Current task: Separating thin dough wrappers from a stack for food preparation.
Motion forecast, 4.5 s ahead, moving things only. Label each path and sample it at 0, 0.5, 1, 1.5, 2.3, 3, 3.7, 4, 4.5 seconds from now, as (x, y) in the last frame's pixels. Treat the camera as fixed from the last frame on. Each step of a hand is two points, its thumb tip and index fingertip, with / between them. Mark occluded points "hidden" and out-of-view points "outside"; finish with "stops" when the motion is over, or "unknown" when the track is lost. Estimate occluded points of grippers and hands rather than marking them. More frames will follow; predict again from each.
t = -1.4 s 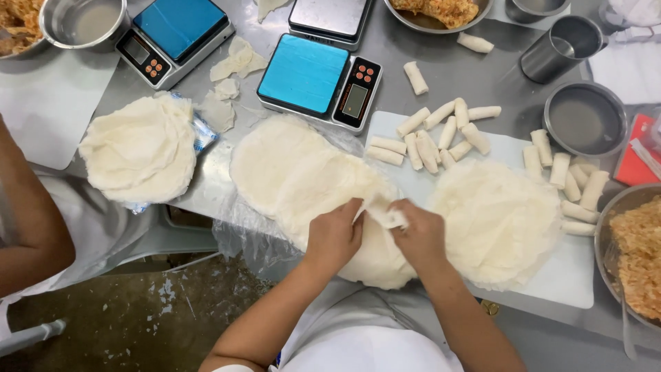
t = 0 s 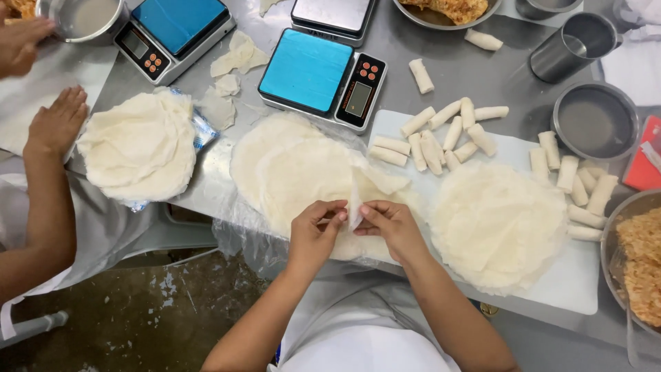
left hand: (346, 213)/(346, 204) (355, 228)/(353, 215) (358, 226)/(356, 217) (360, 231)/(355, 220) (361, 229)/(358, 224) (357, 229)/(356, 222) (362, 230)/(357, 225) (364, 230)/(361, 222) (357, 231)/(365, 219)
right hand: (359, 207)/(355, 210) (358, 223)/(362, 202) (364, 221)/(369, 206) (365, 219)/(368, 221) (372, 225)/(378, 216) (372, 229)/(374, 223) (376, 228)/(376, 228) (376, 228)/(370, 225) (391, 225)/(379, 222)

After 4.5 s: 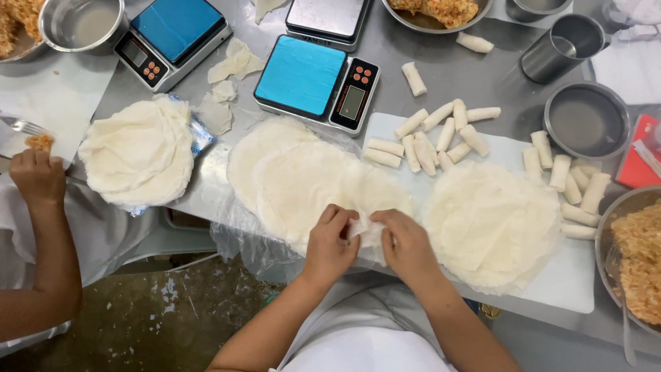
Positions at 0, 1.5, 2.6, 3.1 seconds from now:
thin dough wrapper: (374, 207) (406, 221) (439, 228) (514, 241)
thin dough wrapper: hidden hidden (369, 207) (348, 215)
left hand: (350, 232)/(357, 220) (331, 199)/(337, 193) (379, 222)/(370, 210) (334, 202)/(316, 200)
right hand: (384, 225)/(372, 222) (470, 208)/(480, 213) (504, 223)/(495, 212) (583, 228)/(592, 227)

